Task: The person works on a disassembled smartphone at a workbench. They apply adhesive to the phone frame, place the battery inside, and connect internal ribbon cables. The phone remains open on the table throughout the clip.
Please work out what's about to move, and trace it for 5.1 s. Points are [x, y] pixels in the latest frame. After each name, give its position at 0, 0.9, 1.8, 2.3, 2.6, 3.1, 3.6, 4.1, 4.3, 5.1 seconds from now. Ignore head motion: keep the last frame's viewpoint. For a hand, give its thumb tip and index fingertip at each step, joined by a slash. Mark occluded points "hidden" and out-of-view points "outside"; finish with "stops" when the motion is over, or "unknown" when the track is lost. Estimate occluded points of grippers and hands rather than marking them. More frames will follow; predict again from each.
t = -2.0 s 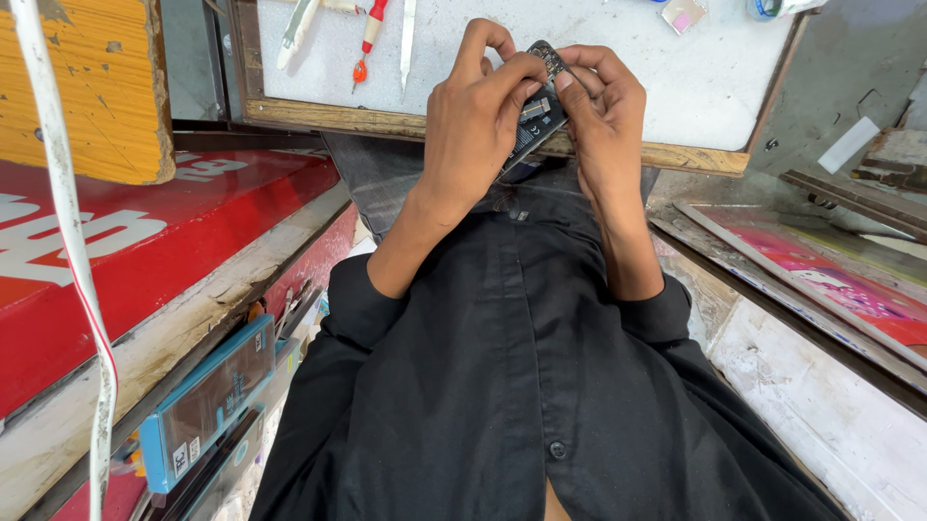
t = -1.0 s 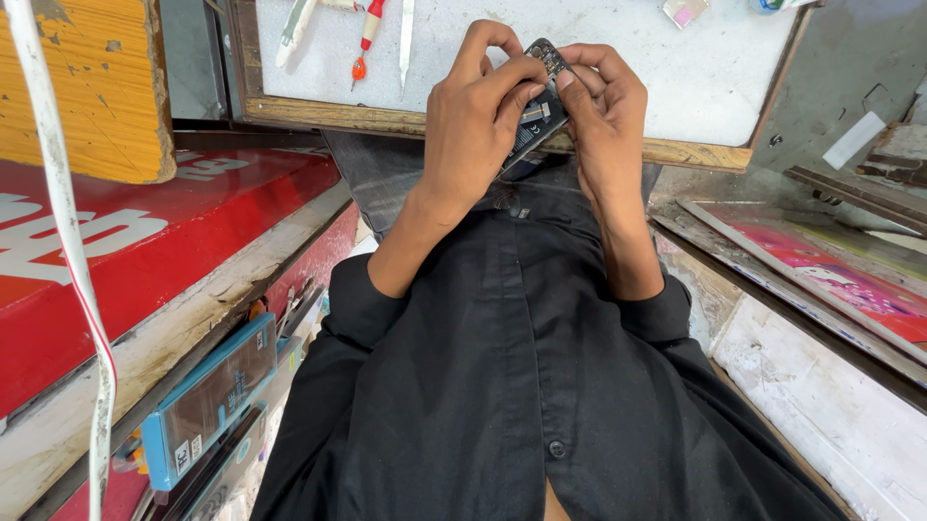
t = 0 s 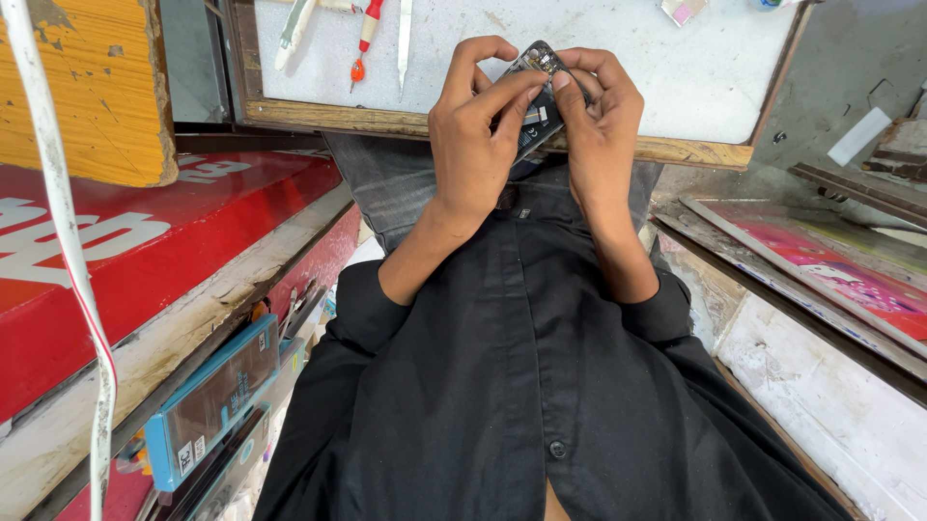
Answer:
opened smartphone with exposed battery: [521, 111] [514, 111] [507, 105] [535, 96] [535, 98] [513, 70] [515, 68] [507, 78] [504, 68] [510, 68]
left hand: [539, 88]/[540, 70] [538, 88]/[534, 78] [542, 77]/[531, 73] [548, 44]/[543, 32] [545, 46]/[546, 29] [549, 47]/[561, 31] unknown
right hand: [558, 76]/[556, 56] [559, 81]/[556, 63] [570, 78]/[566, 59] [574, 48]/[590, 15] [566, 39]/[578, 15] [578, 48]/[591, 1] [583, 53]/[591, 30] [575, 55]/[591, 30] [572, 56]/[593, 32] [578, 59]/[607, 37]

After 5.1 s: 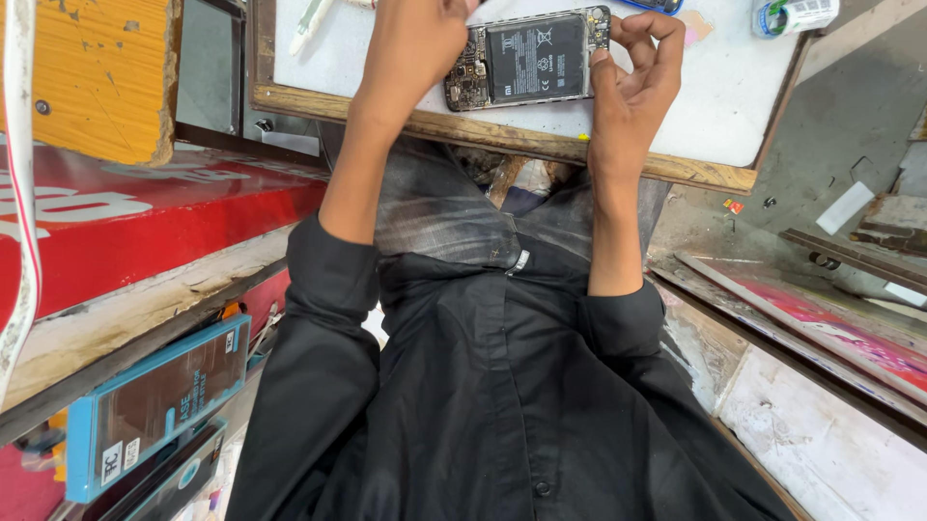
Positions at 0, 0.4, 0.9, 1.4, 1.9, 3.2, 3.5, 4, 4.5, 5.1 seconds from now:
opened smartphone with exposed battery: [527, 59] [529, 58] [530, 58] [526, 51] [525, 50] [535, 40] [535, 41] [536, 44] stops
left hand: outside/[456, 0] [557, 37]/[571, 9] [569, 35]/[596, 28] [572, 38]/[594, 12] [561, 36]/[590, 5] [598, 45]/[598, 23] [597, 48]/[600, 22] [601, 50]/[605, 25] [606, 56]/[608, 31] [607, 61]/[605, 34]
right hand: [596, 55]/[626, 31] [594, 57]/[627, 33] [598, 52]/[630, 42] [598, 50]/[632, 35] [604, 45]/[616, 33] [614, 46]/[656, 41] [616, 47]/[662, 37] [622, 42]/[660, 39] [622, 44]/[663, 50] [623, 46]/[670, 54]

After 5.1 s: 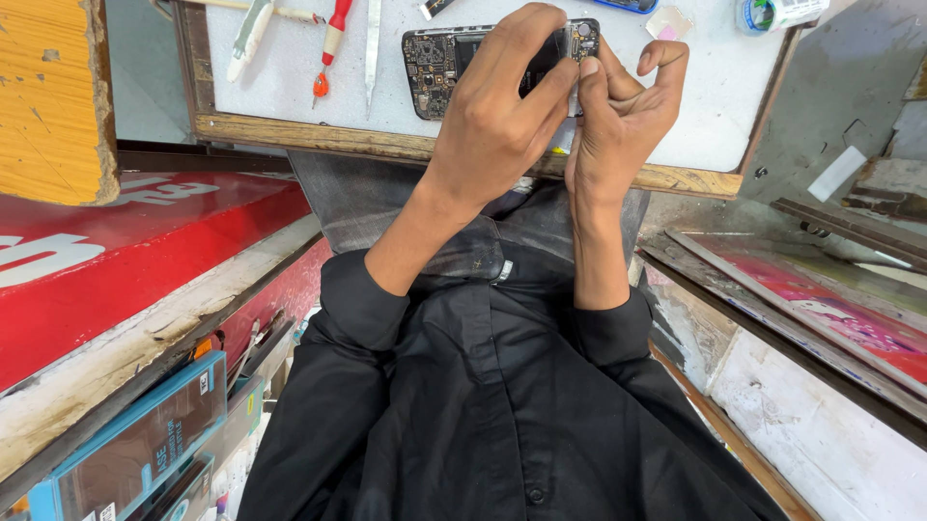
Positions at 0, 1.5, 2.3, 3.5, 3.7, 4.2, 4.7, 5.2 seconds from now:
left hand: [573, 83]/[569, 57] [534, 57]/[560, 35] [557, 79]/[565, 48] [561, 62]/[556, 35] stops
right hand: [590, 59]/[641, 67] [584, 56]/[605, 32] [602, 50]/[596, 54] [583, 62]/[622, 33] [582, 59]/[614, 13] [581, 59]/[597, 16] stops

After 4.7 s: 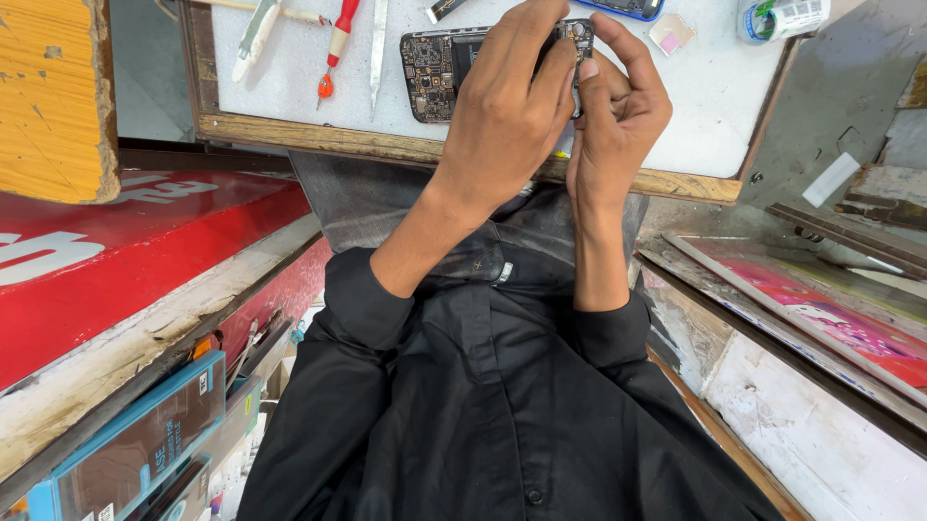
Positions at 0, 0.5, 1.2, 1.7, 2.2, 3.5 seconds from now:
left hand: [568, 69]/[566, 42] [571, 69]/[567, 45] [570, 77]/[573, 47] [565, 71]/[572, 51] [549, 77]/[560, 53] [56, 47]/[69, 11]
right hand: [584, 62]/[600, 21] [583, 60]/[600, 21] [586, 67]/[605, 29] [590, 56]/[607, 23] [584, 45]/[601, 12] [605, 74]/[597, 56]

